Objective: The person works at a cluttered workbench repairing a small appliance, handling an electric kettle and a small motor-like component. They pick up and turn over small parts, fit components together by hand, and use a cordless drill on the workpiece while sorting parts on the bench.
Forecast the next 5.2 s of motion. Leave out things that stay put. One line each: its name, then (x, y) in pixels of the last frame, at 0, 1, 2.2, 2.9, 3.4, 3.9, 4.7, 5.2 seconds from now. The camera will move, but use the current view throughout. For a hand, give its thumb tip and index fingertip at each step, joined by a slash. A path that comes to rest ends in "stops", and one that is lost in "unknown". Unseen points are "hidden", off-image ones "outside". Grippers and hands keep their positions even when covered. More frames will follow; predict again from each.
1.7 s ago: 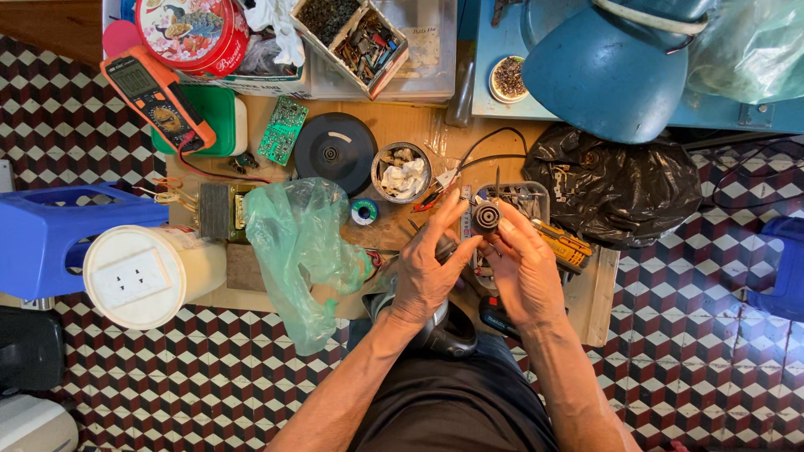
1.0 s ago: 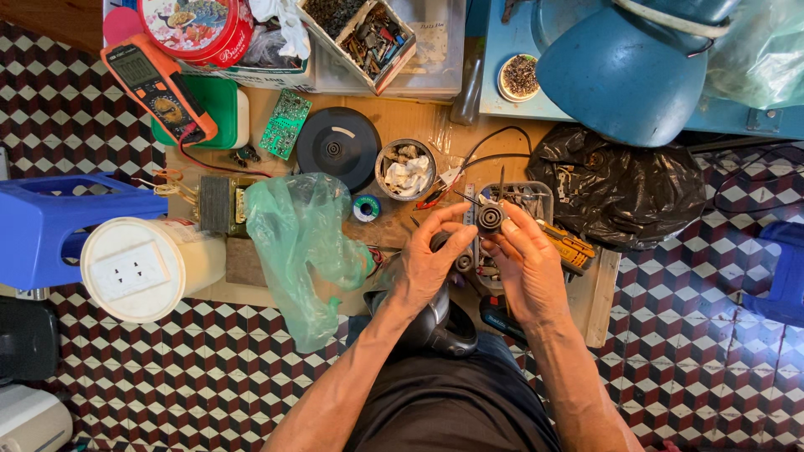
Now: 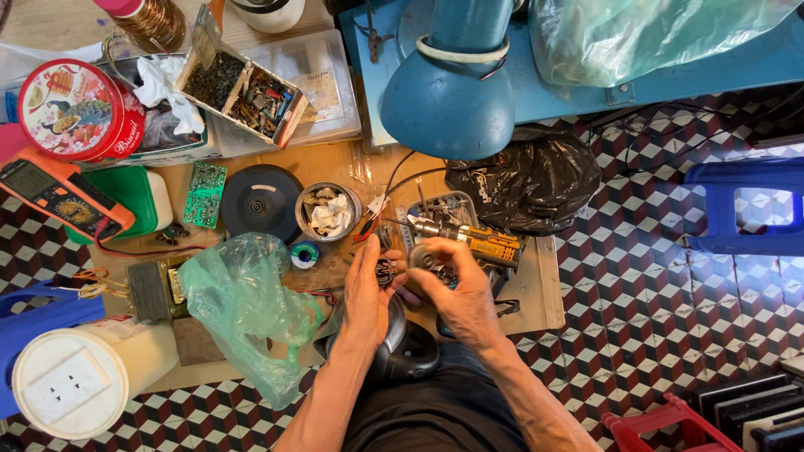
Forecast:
round black kettle connector: (427, 260) (489, 217) hidden (449, 217) (450, 220) (449, 221) (450, 227) hidden
round black kettle connector: (384, 271) (388, 265) (407, 187) (406, 185) (407, 187) stops
round connector with metal contacts: (380, 231) (379, 231) (403, 154) (403, 152) (404, 152) (402, 152) (405, 160) (407, 164)
left hand: (370, 241)/(384, 239) (359, 238)/(392, 235) (384, 160)/(404, 157) (382, 158)/(407, 151) (385, 158)/(404, 152) (383, 158)/(405, 156) (388, 164)/(406, 160) (391, 169)/(405, 168)
right hand: (419, 273)/(431, 246) (476, 223)/(493, 201) (424, 180)/(420, 171) (429, 179)/(422, 171) (430, 183)/(423, 183) (432, 185)/(426, 180) (432, 190)/(431, 190) (413, 208)/(418, 176)

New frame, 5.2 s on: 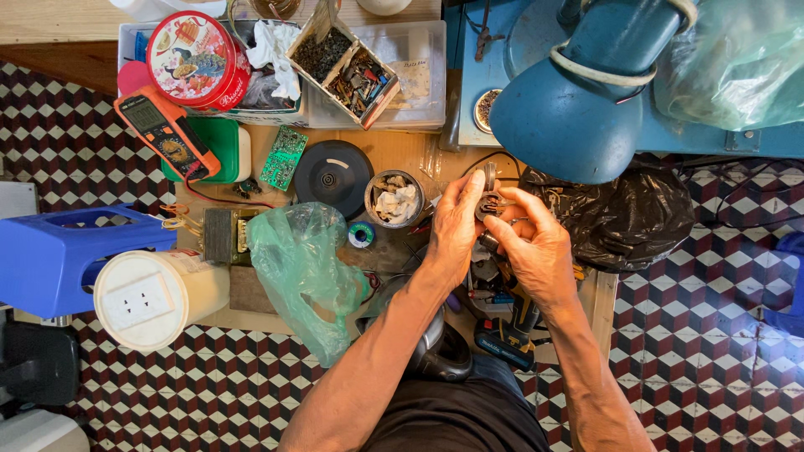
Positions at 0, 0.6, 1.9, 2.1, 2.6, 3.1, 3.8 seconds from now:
round connector with metal contacts: (490, 176) (459, 180) (473, 186) stops
left hand: (474, 178)/(486, 178) (444, 178)/(463, 182) (455, 184)/(474, 185) stops
right hand: (489, 223)/(500, 191) (488, 224)/(513, 195) (492, 218)/(515, 191) stops

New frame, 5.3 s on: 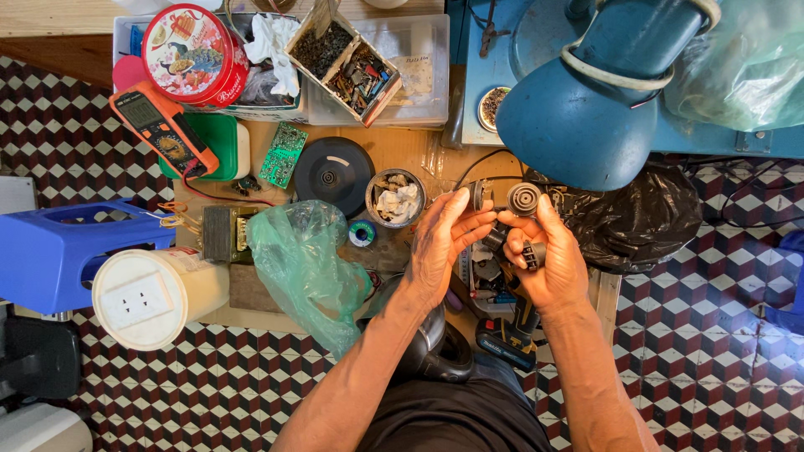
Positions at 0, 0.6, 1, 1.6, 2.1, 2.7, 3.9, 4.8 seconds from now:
green plastic bag: (305, 266) (305, 266) (305, 266) (305, 266) (305, 266) (305, 266) (334, 243) (725, 282)
round black kettle connector: (531, 255) (530, 256) (516, 259) hidden hidden hidden hidden hidden
round black kettle connector: (524, 198) (521, 198) (513, 201) (500, 215) (491, 222) (464, 236) hidden hidden
round connector with metal contacts: (479, 195) (475, 199) (462, 202) (455, 214) (455, 217) (438, 203) (283, 282) hidden
left hand: (459, 195)/(472, 198) (452, 198)/(474, 200) (437, 196)/(461, 200) (438, 196)/(465, 213) (441, 192)/(467, 212) (416, 192)/(454, 192) (270, 252)/(286, 251) (675, 223)/(687, 201)
right hand: (549, 199)/(525, 204) (548, 198)/(521, 197) (512, 213)/(526, 186) (489, 226)/(517, 201) (476, 229)/(510, 216) (451, 248)/(475, 218) (366, 288)/(396, 259) (629, 339)/(632, 314)

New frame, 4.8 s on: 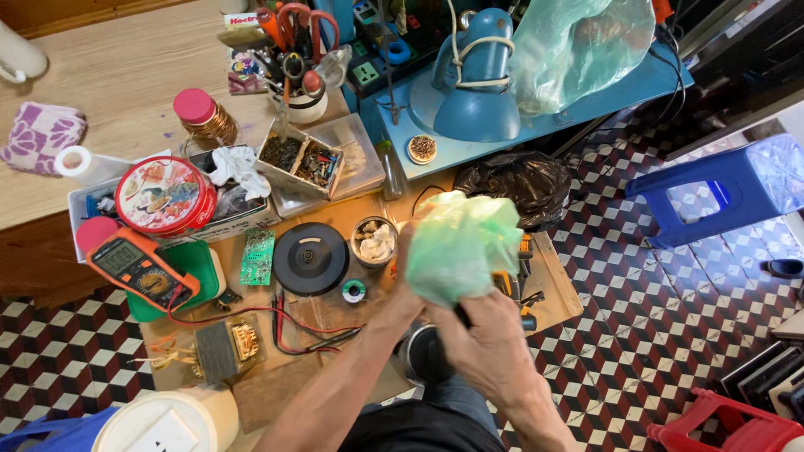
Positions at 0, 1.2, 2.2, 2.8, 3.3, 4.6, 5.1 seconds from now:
green plastic bag: (460, 245) (503, 169) (491, 164) stops
steel electric kettle: (427, 354) (427, 354) (450, 319) (340, 268) (304, 245) (273, 266) (273, 266)
round black kettle connector: hidden hidden (326, 313) (238, 340) (249, 346) (368, 304) (391, 285)
round connector with metal contacts: hidden (446, 189) (332, 288) (229, 308) (246, 311) (366, 289) (353, 245)
left hand: (457, 229)/(458, 214) (484, 193)/(452, 165) (317, 274)/(334, 275) (206, 314)/(218, 300) (229, 320)/(238, 305) (358, 260)/(373, 261) (339, 240)/(349, 242)
right hand: (433, 301)/(429, 286) (472, 187)/(471, 176) (503, 344)/(497, 311) (372, 291)/(379, 272) (317, 261)/(328, 256) (439, 270)/(430, 272) (427, 248)/(420, 233)

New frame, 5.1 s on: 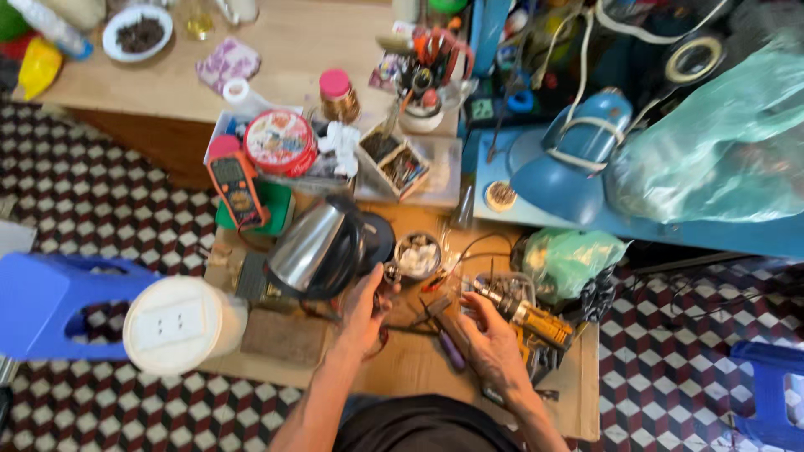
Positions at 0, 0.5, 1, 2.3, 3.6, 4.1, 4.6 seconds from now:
round black kettle connector: (405, 333) (436, 328) (441, 327) (482, 284) (491, 266) (490, 266) (486, 270)
round connector with metal contacts: (391, 272) (449, 298) (457, 302) (501, 261) (508, 248) (509, 248) (499, 252)
left hand: (380, 262)/(389, 268) (437, 287)/(447, 289) (444, 287)/(454, 299) (490, 249)/(501, 260) (496, 233)/(511, 243) (498, 237)/(512, 240) (484, 238)/(500, 250)
right hand: (461, 316)/(464, 296) (485, 323)/(482, 309) (472, 313)/(470, 307) (519, 265)/(515, 262) (526, 254)/(520, 252) (527, 253)/(521, 253) (521, 255)/(514, 252)

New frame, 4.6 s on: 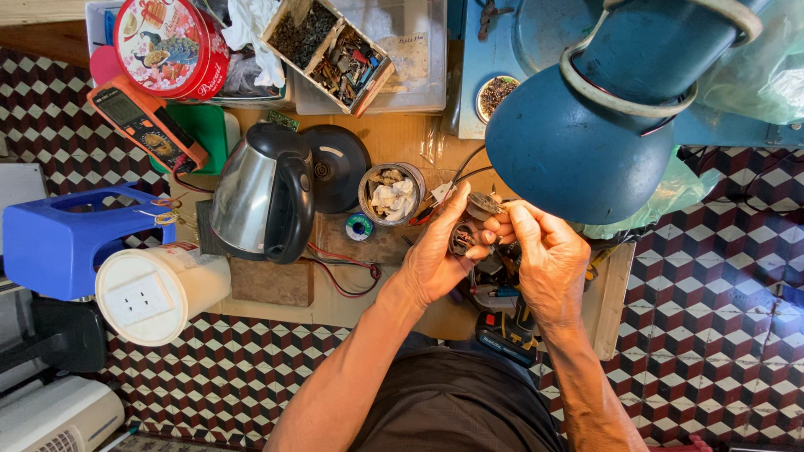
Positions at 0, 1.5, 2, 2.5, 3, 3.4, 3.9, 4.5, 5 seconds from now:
round black kettle connector: (464, 237) hidden hidden (444, 249) (443, 254) (441, 251) hidden hidden (381, 259)
round connector with metal contacts: (484, 206) (487, 217) (481, 219) (470, 222) (471, 229) (475, 230) (479, 225) (436, 233) (399, 259)
left hand: (460, 185)/(486, 201) (478, 238)/(486, 199) (482, 241)/(481, 204) (477, 246)/(468, 198) (477, 247)/(477, 209) (475, 249)/(475, 214) (475, 241)/(480, 211) (430, 244)/(433, 217) (369, 229)/(363, 217)
right hand: (518, 211)/(509, 201) (510, 209)/(509, 197) (503, 217)/(498, 205) (484, 229)/(483, 217) (486, 234)/(486, 221) (486, 236)/(489, 227) (486, 234)/(492, 230) (500, 240)/(498, 228) (518, 293)/(515, 284)

